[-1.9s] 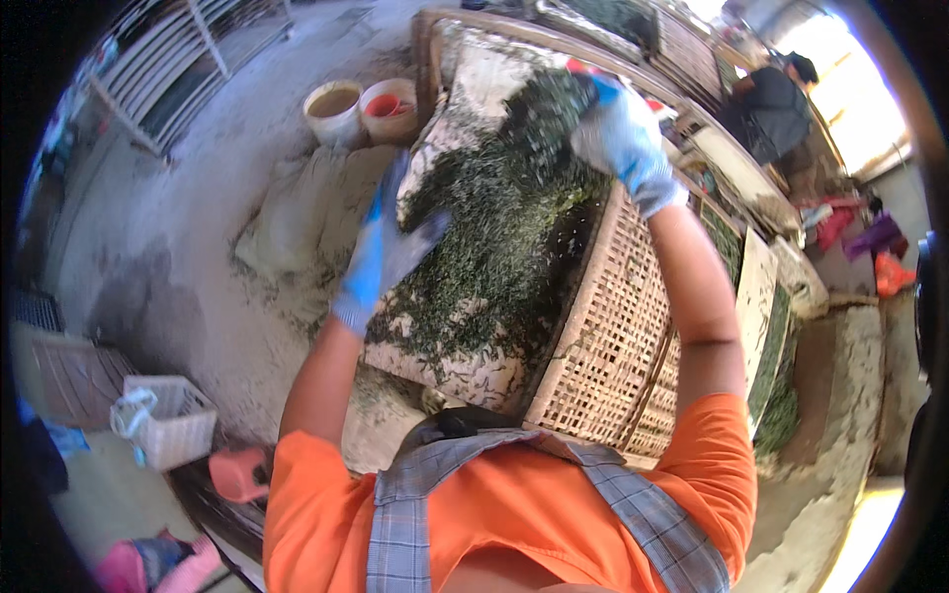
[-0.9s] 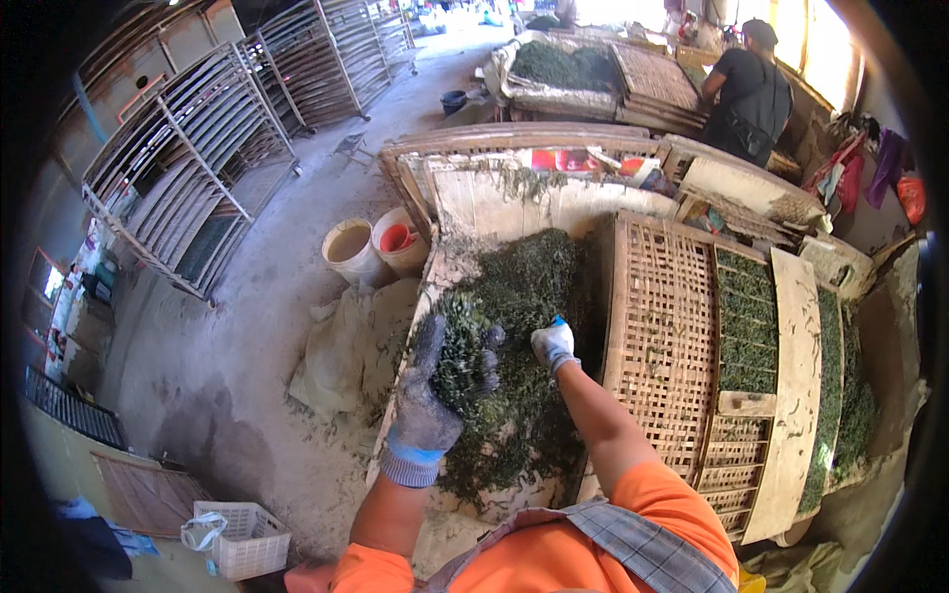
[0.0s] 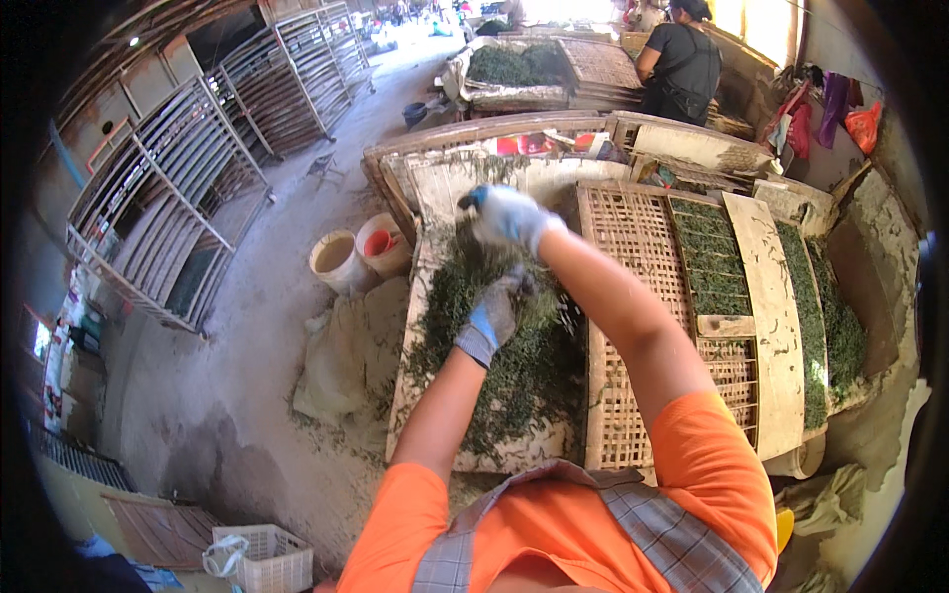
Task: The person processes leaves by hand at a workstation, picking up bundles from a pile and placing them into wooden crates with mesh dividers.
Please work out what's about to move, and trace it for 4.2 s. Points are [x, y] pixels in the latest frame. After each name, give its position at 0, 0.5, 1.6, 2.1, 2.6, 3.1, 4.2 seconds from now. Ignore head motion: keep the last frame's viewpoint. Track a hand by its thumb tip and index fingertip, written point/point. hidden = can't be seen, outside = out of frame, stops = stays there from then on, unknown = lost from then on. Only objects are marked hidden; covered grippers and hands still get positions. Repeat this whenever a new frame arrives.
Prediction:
bundle of green leaves: [526, 294] [489, 300] [643, 348] [704, 347] [706, 353] [717, 347] [702, 374]
left hand: [517, 281]/[526, 273] [476, 285]/[491, 288] [663, 347]/[665, 360] [681, 355]/[692, 353] [670, 364]/[656, 337] [711, 367]/[712, 350] [539, 294]/[524, 296]
right hand: [475, 221]/[470, 214] [523, 383]/[517, 355] [656, 318]/[617, 322] [724, 334]/[715, 334] [743, 336]/[742, 340] [734, 334]/[736, 338] [727, 357]/[732, 368]

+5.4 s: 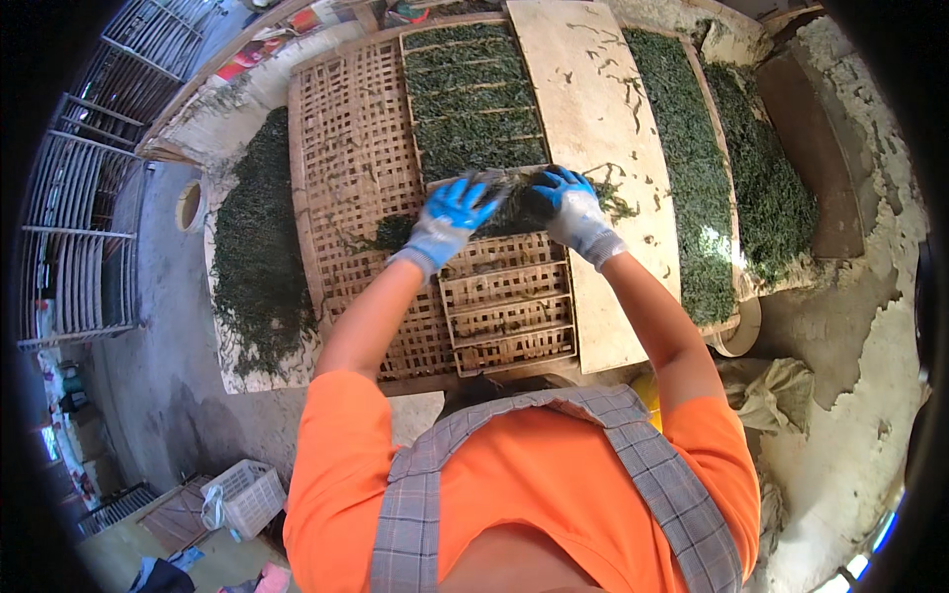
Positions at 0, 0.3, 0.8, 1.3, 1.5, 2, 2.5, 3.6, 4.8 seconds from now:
left hand: [468, 214]/[490, 188] [489, 243]/[482, 214] [489, 262]/[494, 229] [298, 306]/[284, 314] [314, 309]/[312, 311] [325, 261]/[321, 241] [445, 241]/[442, 212] [423, 232]/[415, 211] [502, 246]/[490, 248]
right hand: [539, 211]/[528, 191] [535, 232]/[538, 206] [536, 234]/[530, 209] [526, 216]/[525, 205] [532, 219]/[530, 207] [518, 217]/[514, 211] [588, 210]/[595, 198] [458, 265]/[442, 239] [560, 223]/[553, 198]

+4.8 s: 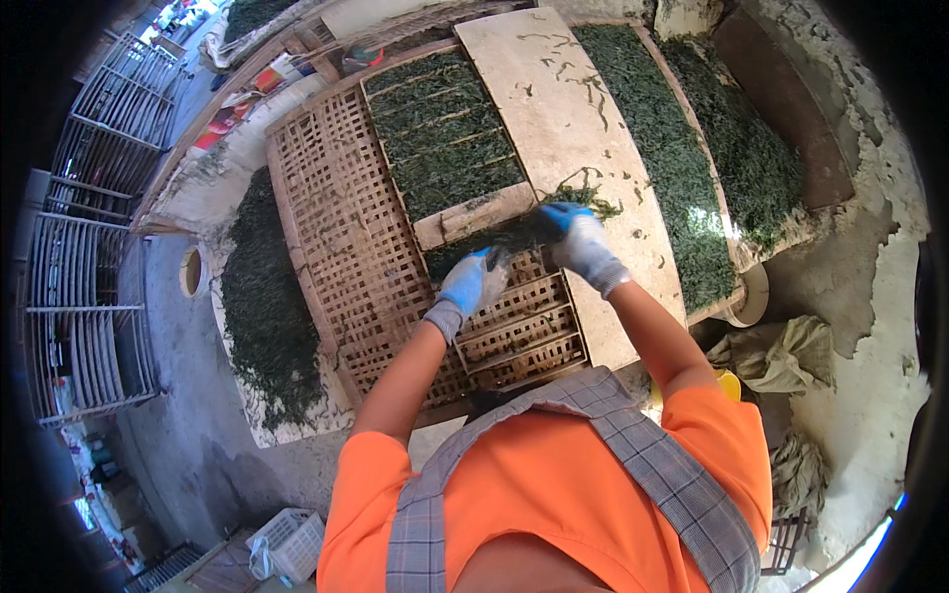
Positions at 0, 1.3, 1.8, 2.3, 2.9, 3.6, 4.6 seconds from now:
small wooden block: [474, 216] [474, 216] [474, 216] [465, 224] [458, 243] hidden hidden
bundle of green leaves: [492, 243] [493, 242] [475, 250] [470, 227] stops
bundle of green leaves: hidden hidden hidden hidden hidden [255, 338] [161, 268]
left hand: [499, 269]/[488, 273] [490, 283]/[499, 256] [428, 265]/[405, 249] [429, 267]/[393, 262] [462, 263]/[455, 248] [320, 410]/[322, 398] [167, 333]/[176, 307]
right hand: [551, 237]/[540, 213] [489, 279]/[480, 255] [481, 271]/[480, 256] [503, 225]/[485, 203] [447, 242]/[442, 223] [258, 329]/[236, 313] [157, 254]/[159, 250]

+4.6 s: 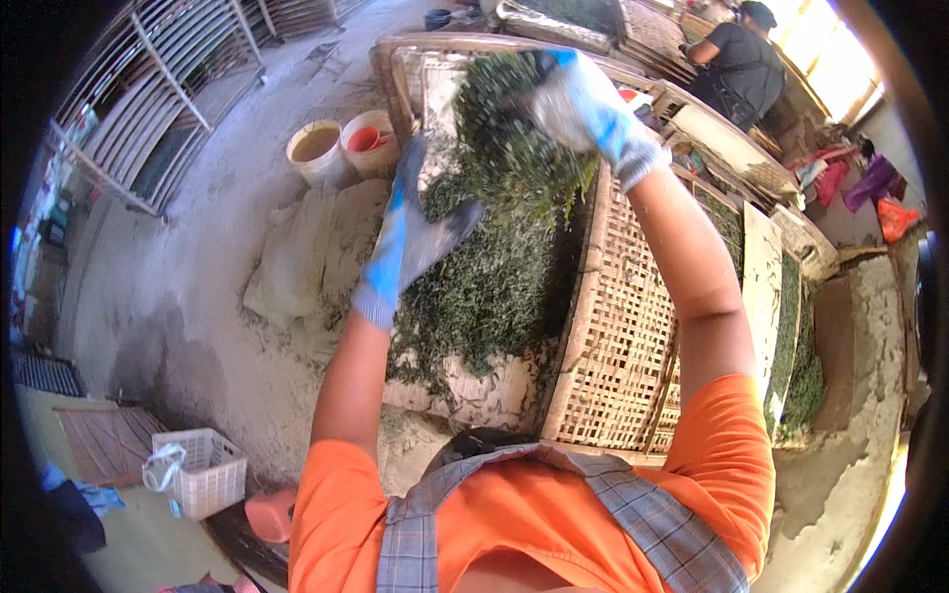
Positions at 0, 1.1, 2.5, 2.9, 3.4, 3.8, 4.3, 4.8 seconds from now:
bundle of green leaves: [512, 126] [403, 280] [485, 247] [505, 169] [683, 391] [669, 365] [675, 374] [693, 373]
left hand: [430, 184]/[439, 170] [403, 278]/[414, 268] [488, 229]/[496, 228] [498, 116]/[525, 110] [680, 397]/[677, 398] [668, 361]/[659, 365] [637, 372]/[632, 340] [677, 396]/[683, 379]
right hand: [548, 118]/[528, 112] [452, 251]/[445, 234] [507, 316]/[504, 293] [488, 343]/[479, 313] [705, 363]/[688, 347] [683, 362]/[683, 358] [716, 369]/[711, 377] [753, 368]/[755, 366]

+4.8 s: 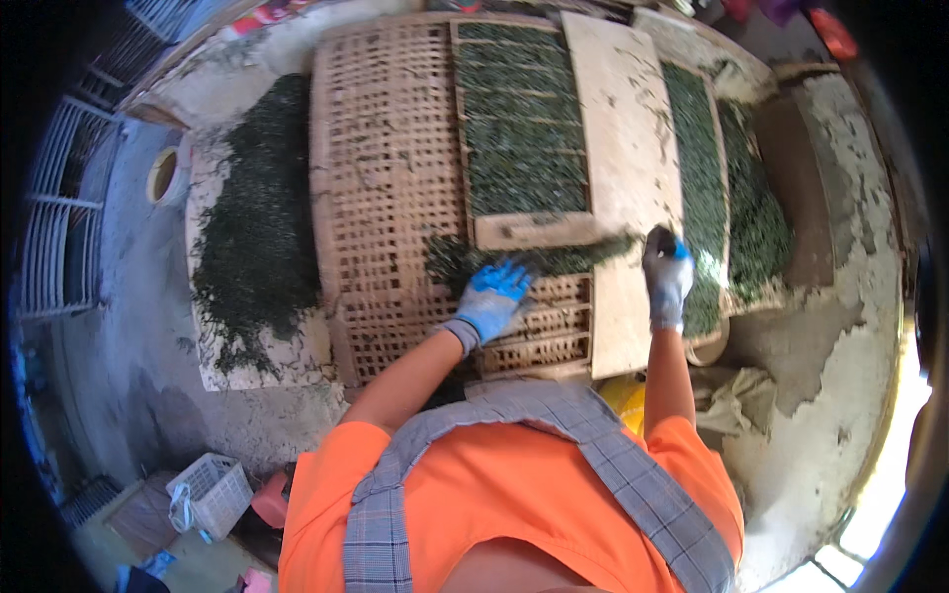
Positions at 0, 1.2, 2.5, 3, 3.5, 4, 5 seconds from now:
bundle of green leaves: [549, 259] [551, 307] [544, 264] [536, 265] [551, 266] stops
left hand: [523, 296]/[533, 271] [326, 128]/[306, 126] [479, 238]/[492, 219] [492, 290]/[496, 259] [539, 304]/[545, 275] [517, 286]/[517, 259] [524, 286]/[503, 264]
right hand: [650, 235]/[657, 232] [563, 301]/[571, 300] [578, 259]/[572, 241] [560, 273]/[563, 253] [636, 253]/[640, 241] [584, 275]/[578, 255] [483, 288]/[466, 258]

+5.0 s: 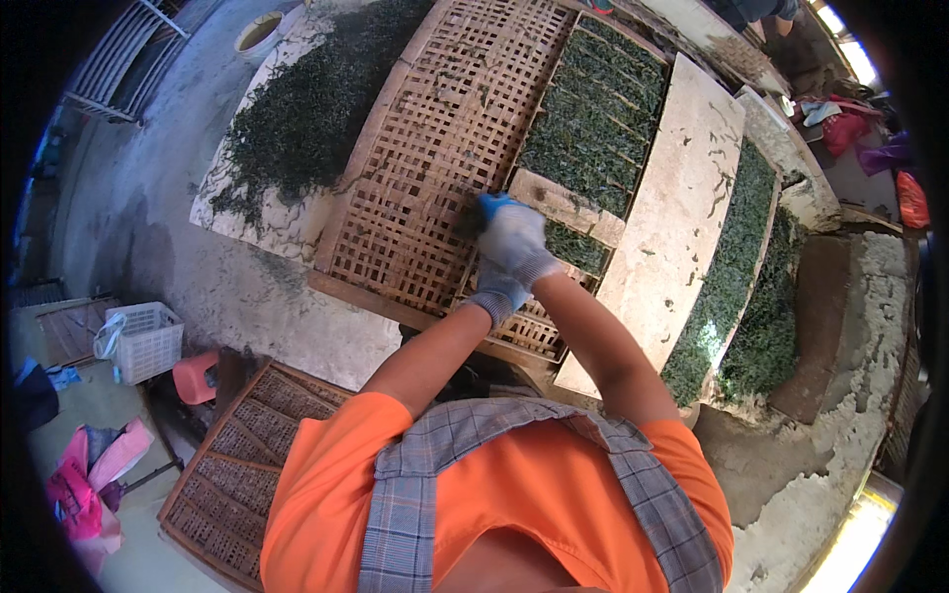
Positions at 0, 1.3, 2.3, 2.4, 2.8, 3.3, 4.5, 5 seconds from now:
small wooden block: [568, 208] [568, 208] [568, 208] [568, 208] [536, 233] [545, 235] stops
bundle of green leaves: [566, 246] [551, 235] [555, 238] [555, 238] [555, 238] hidden hidden hidden
bundle of green leaves: hidden hidden hidden hidden hidden hidden [315, 61] [277, 48]
left hand: [533, 261]/[522, 233] [499, 211]/[485, 182] [508, 228]/[503, 195] [505, 227]/[500, 196] [511, 230]/[517, 213] [466, 272]/[478, 258] [282, 198]/[273, 181] [288, 71]/[307, 68]
right hand: [495, 238]/[492, 205] [567, 267]/[580, 242] [586, 227]/[603, 205] [585, 222]/[602, 199] [554, 262]/[554, 232] [394, 170]/[393, 152] [330, 60]/[326, 59] outside

